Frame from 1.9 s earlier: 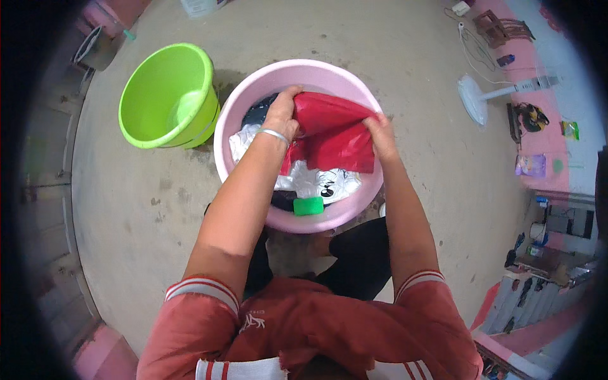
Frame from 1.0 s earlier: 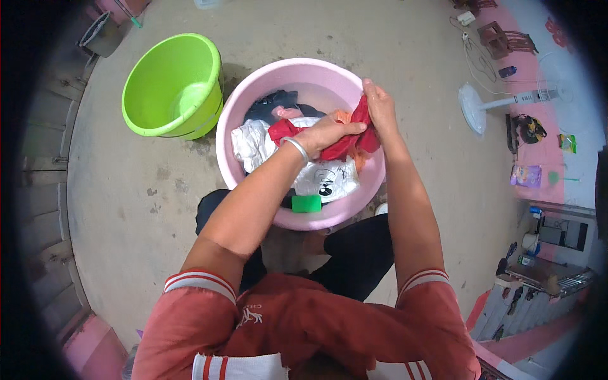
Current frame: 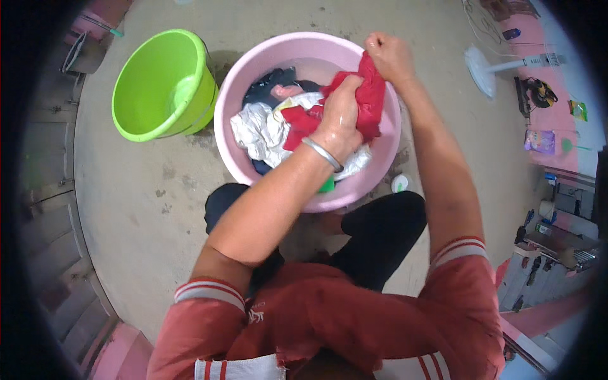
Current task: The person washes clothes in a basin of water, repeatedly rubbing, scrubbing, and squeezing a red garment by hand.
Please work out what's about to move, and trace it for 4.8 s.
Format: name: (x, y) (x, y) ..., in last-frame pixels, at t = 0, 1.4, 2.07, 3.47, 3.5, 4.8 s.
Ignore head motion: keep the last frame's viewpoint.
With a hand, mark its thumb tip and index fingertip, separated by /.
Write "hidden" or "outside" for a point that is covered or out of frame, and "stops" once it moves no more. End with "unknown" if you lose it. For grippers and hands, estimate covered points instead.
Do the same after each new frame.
red garment: (366, 103) (304, 111) (284, 110) (323, 114) (322, 117) (320, 89)
left hand: (352, 74)/(368, 75) (241, 68)/(251, 66) (219, 60)/(238, 57) (313, 81)/(321, 85) (310, 83)/(310, 88) (290, 68)/(305, 69)
right hand: (359, 30)/(363, 34) (411, 153)/(409, 160) (315, 105)/(315, 103) (346, 72)/(345, 79) (344, 72)/(343, 81) (286, 77)/(287, 80)

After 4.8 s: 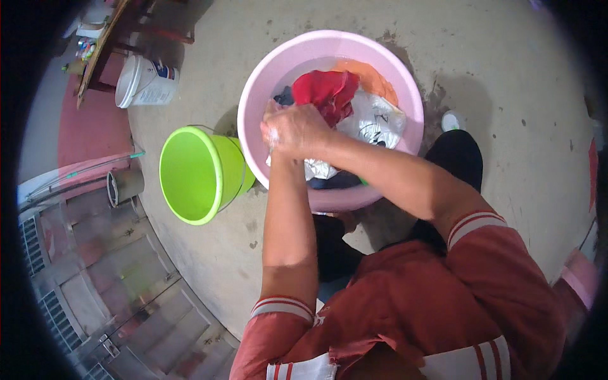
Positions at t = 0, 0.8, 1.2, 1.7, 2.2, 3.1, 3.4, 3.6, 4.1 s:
red garment: (325, 93) (321, 119) (352, 97) (369, 140) (368, 143) (362, 139) (361, 140) (370, 141) (345, 152)
left hand: (290, 93)/(302, 85) (281, 98)/(293, 88) (298, 100)/(310, 95) (346, 150)/(339, 154) (356, 140)/(351, 139) (369, 140)/(366, 147) (345, 125)/(346, 126) (356, 128)/(359, 124) (350, 118)/(361, 119)
right hand: (287, 105)/(292, 105) (349, 110)/(347, 106) (309, 105)/(315, 104) (387, 105)/(394, 99) (378, 107)/(384, 103) (378, 117)/(383, 113) (361, 100)/(364, 104) (355, 109)/(365, 113) (342, 104)/(347, 110)

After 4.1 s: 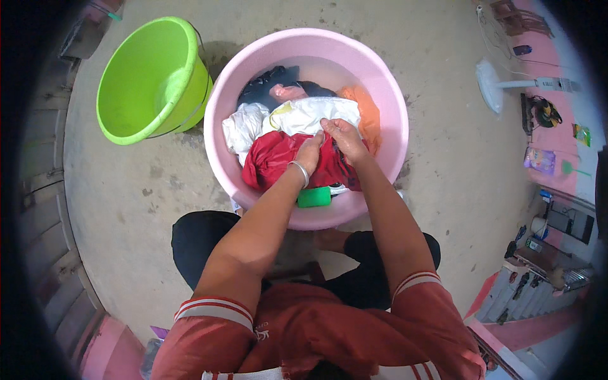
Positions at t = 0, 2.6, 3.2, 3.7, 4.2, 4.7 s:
red garment: (291, 160) (337, 170) (320, 143) (322, 124) (305, 167) (319, 143)
left hand: (317, 132)/(323, 138) (320, 89)/(331, 98) (300, 62)/(302, 61) (296, 66)/(306, 62) (284, 73)/(297, 71) (331, 83)/(328, 88)
right hand: (325, 117)/(323, 124) (324, 83)/(324, 94) (365, 87)/(363, 83) (362, 75)/(355, 69) (291, 77)/(296, 92) (342, 126)/(343, 114)

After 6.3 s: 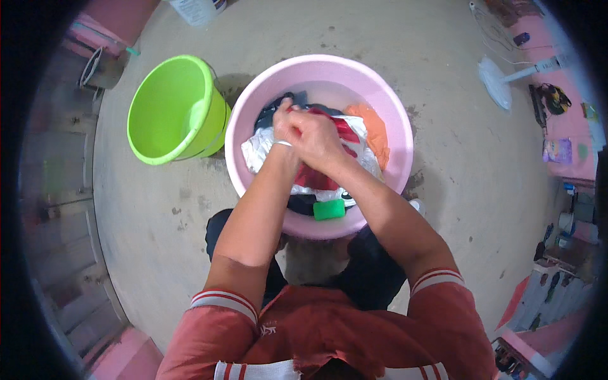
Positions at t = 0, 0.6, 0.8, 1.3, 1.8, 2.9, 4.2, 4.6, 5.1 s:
red garment: (315, 173) (334, 146) (362, 139) (354, 144) (347, 154) (347, 159) (337, 164) (338, 128) (344, 151)
left hand: (313, 96)/(324, 101) (322, 90)/(344, 98) (349, 124)/(352, 125) (335, 102)/(348, 100) (356, 113)/(359, 118) (341, 121)/(343, 124) (326, 145)/(316, 132) (310, 93)/(305, 96) (332, 114)/(333, 111)
right hand: (318, 110)/(320, 111) (344, 107)/(342, 106) (377, 92)/(376, 95) (343, 95)/(349, 102) (368, 134)/(368, 113) (336, 115)/(336, 122) (361, 143)/(365, 134) (407, 91)/(404, 94) (367, 114)/(368, 109)

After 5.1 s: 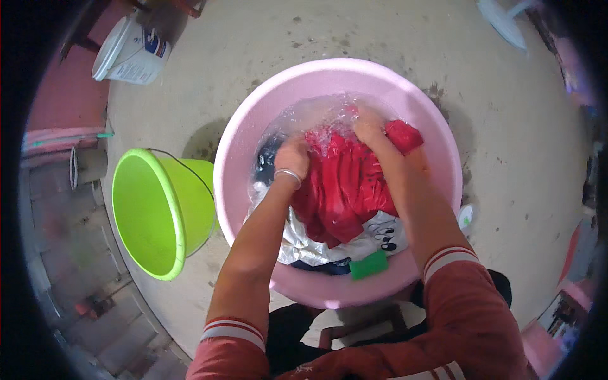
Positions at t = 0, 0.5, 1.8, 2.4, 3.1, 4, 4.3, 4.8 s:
red garment: (342, 180) (350, 204) (322, 181) (332, 173) (328, 200) (325, 195) (328, 182) (325, 194)
left hand: (306, 143)/(307, 136) (287, 136)/(309, 134) (290, 146)/(286, 143) (312, 146)/(291, 122) (297, 136)/(313, 134) (292, 129)/(308, 129) (301, 138)/(296, 131) (287, 147)/(305, 141)
right hand: (350, 121)/(348, 112) (288, 137)/(297, 145) (341, 131)/(348, 123) (346, 124)/(347, 109) (294, 132)/(303, 133) (283, 142)/(289, 145) (331, 129)/(332, 118) (280, 147)/(287, 147)

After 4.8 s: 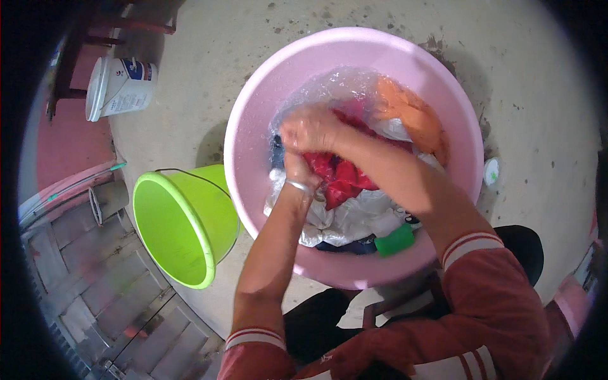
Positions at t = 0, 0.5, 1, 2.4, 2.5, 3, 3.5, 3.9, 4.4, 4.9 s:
red garment: (342, 171) (329, 157) (330, 148) (282, 170) (290, 173) (335, 133) (320, 135) (342, 143) (335, 136) (329, 146)
left hand: (292, 131)/(310, 121) (306, 147)/(285, 138) (315, 202)/(300, 197) (234, 147)/(253, 130) (223, 154)/(240, 140) (310, 164)/(292, 152) (279, 117)/(284, 109) (294, 120)/(308, 111) (302, 112)/(292, 106) (305, 128)/(319, 127)
right hand: (285, 134)/(293, 131) (352, 141)/(366, 116) (338, 84)/(335, 65) (301, 158)/(299, 160) (318, 139)/(317, 143) (364, 99)/(369, 85) (324, 104)/(324, 98) (284, 128)/(294, 128) (334, 98)/(332, 93) (309, 98)/(317, 97)

